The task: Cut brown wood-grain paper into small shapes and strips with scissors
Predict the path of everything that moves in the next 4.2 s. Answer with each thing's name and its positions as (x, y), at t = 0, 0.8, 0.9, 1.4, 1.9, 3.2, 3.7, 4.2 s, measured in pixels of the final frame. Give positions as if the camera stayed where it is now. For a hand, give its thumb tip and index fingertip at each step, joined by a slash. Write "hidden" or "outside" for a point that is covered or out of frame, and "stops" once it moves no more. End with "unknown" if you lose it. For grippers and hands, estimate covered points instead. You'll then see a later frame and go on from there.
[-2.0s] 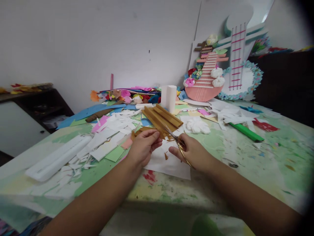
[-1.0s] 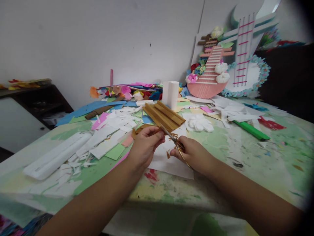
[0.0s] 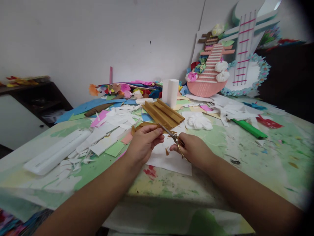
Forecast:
gold-handled scissors: (175, 138) (186, 128) (187, 129) (185, 132) (188, 130) (186, 133) (190, 131) (184, 133)
small brown paper piece: (160, 128) (172, 135) (173, 136) (174, 140) (176, 139) (175, 146) (173, 142) (172, 136)
left hand: (164, 129)/(162, 129) (172, 139)/(171, 137) (174, 140)/(172, 139) (177, 144)/(175, 144) (178, 144)/(178, 146) (174, 142)/(176, 147) (175, 140)/(171, 141) (172, 139)/(167, 132)
right hand: (170, 147)/(178, 146) (174, 138)/(179, 137) (175, 137)/(180, 137) (174, 142)/(180, 139) (177, 141)/(181, 137) (175, 143)/(179, 140) (175, 139)/(179, 136) (173, 143)/(178, 138)

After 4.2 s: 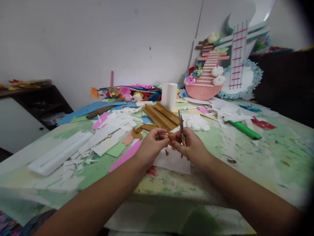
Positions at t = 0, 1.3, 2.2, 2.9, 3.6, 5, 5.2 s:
gold-handled scissors: (183, 134) (186, 132) (176, 140) (175, 140) stops
small brown paper piece: (171, 137) (170, 139) (166, 135) (165, 136) (163, 134) stops
left hand: (172, 139)/(167, 133) (171, 141)/(170, 138) (168, 135)/(167, 135) (170, 135)/(171, 140) (169, 134)/(170, 140) (169, 138)/(169, 144) (168, 140)/(168, 142)
right hand: (173, 143)/(177, 138) (177, 135)/(182, 135) (169, 145)/(175, 144) (170, 147)/(173, 145) (168, 148)/(174, 144) (168, 148)/(171, 145) (167, 150)/(171, 147)

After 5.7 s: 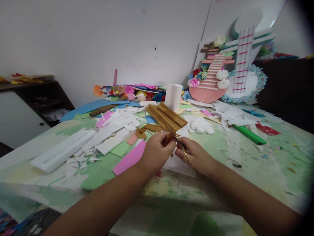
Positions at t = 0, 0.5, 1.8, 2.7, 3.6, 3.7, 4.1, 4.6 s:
gold-handled scissors: (179, 142) (180, 141) (181, 145) (180, 144) (196, 131) (194, 134) (194, 132) (192, 134)
small brown paper piece: (168, 138) (169, 135) (170, 138) (168, 140) (172, 141) (174, 141) (176, 142) (163, 127)
left hand: (174, 141)/(175, 145) (174, 135)/(173, 143) (172, 137)/(171, 144) (171, 138)/(169, 145) (176, 143)/(174, 149) (178, 147)/(179, 151) (177, 151)/(179, 133) (165, 128)/(163, 129)
right hand: (173, 151)/(178, 149) (174, 150)/(182, 151) (175, 151)/(183, 152) (175, 153)/(182, 153) (189, 133)/(180, 141) (185, 136)/(178, 140) (186, 137)/(177, 137) (184, 139)/(181, 141)

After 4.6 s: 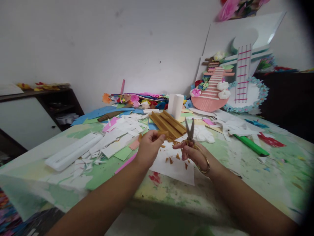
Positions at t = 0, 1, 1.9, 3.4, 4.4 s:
gold-handled scissors: (190, 142) (179, 151) (179, 148) (178, 150) (178, 151)
small brown paper piece: (163, 134) (169, 141) (168, 142) (164, 145) (163, 146)
left hand: (165, 135)/(163, 136) (173, 144)/(171, 141) (173, 141)/(173, 144) (162, 140)/(162, 146) (162, 141)/(164, 146)
right hand: (182, 146)/(180, 149) (172, 157)/(179, 154) (173, 155)/(183, 158) (172, 158)/(182, 159) (173, 159)/(182, 160)

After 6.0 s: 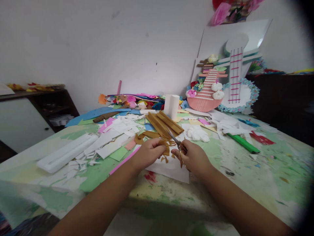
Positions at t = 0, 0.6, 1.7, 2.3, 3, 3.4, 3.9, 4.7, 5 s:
gold-handled scissors: (179, 144) (184, 142) (186, 141) (186, 138) (211, 131) (211, 131) (207, 129) (215, 125) (212, 125)
small brown paper piece: (165, 148) (162, 145) (155, 145) stops
pink paper sheet: (125, 161) (125, 161) (125, 161) (125, 161) (125, 161) (125, 161) (133, 170) (135, 153) (139, 150)
left hand: (164, 148)/(166, 152) (161, 147)/(166, 146) (135, 138)/(138, 134) (142, 148)/(146, 139) (141, 147)/(142, 144) (142, 150)/(140, 148) (143, 157)/(137, 157) (139, 138)/(135, 139) (140, 135)/(137, 134)
right hand: (172, 150)/(184, 153) (177, 143)/(182, 151) (178, 142)/(182, 148) (180, 140)/(181, 147) (203, 132)/(201, 136) (206, 132)/(203, 135) (204, 131)/(200, 134) (211, 128)/(206, 130) (207, 128)/(201, 133)

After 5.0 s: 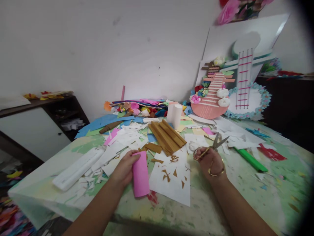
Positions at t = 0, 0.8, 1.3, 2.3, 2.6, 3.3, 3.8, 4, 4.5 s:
gold-handled scissors: (213, 149) (193, 153) (190, 153) (192, 159) stops
pink paper sheet: (140, 174) (147, 172) (150, 171) (124, 139) (129, 143) (123, 153) stops
folded brown paper rectangle: (154, 147) (154, 147) (154, 147) (154, 147) (152, 146) (145, 148) (153, 163) (153, 161) (153, 166)
right hand: (209, 149)/(202, 153) (193, 159)/(196, 158) (191, 158)/(191, 156) (178, 158)/(179, 156) (154, 151)/(158, 145) (144, 156)/(144, 160) (152, 171)/(151, 174) (158, 172)/(157, 176) (159, 178)/(150, 175)

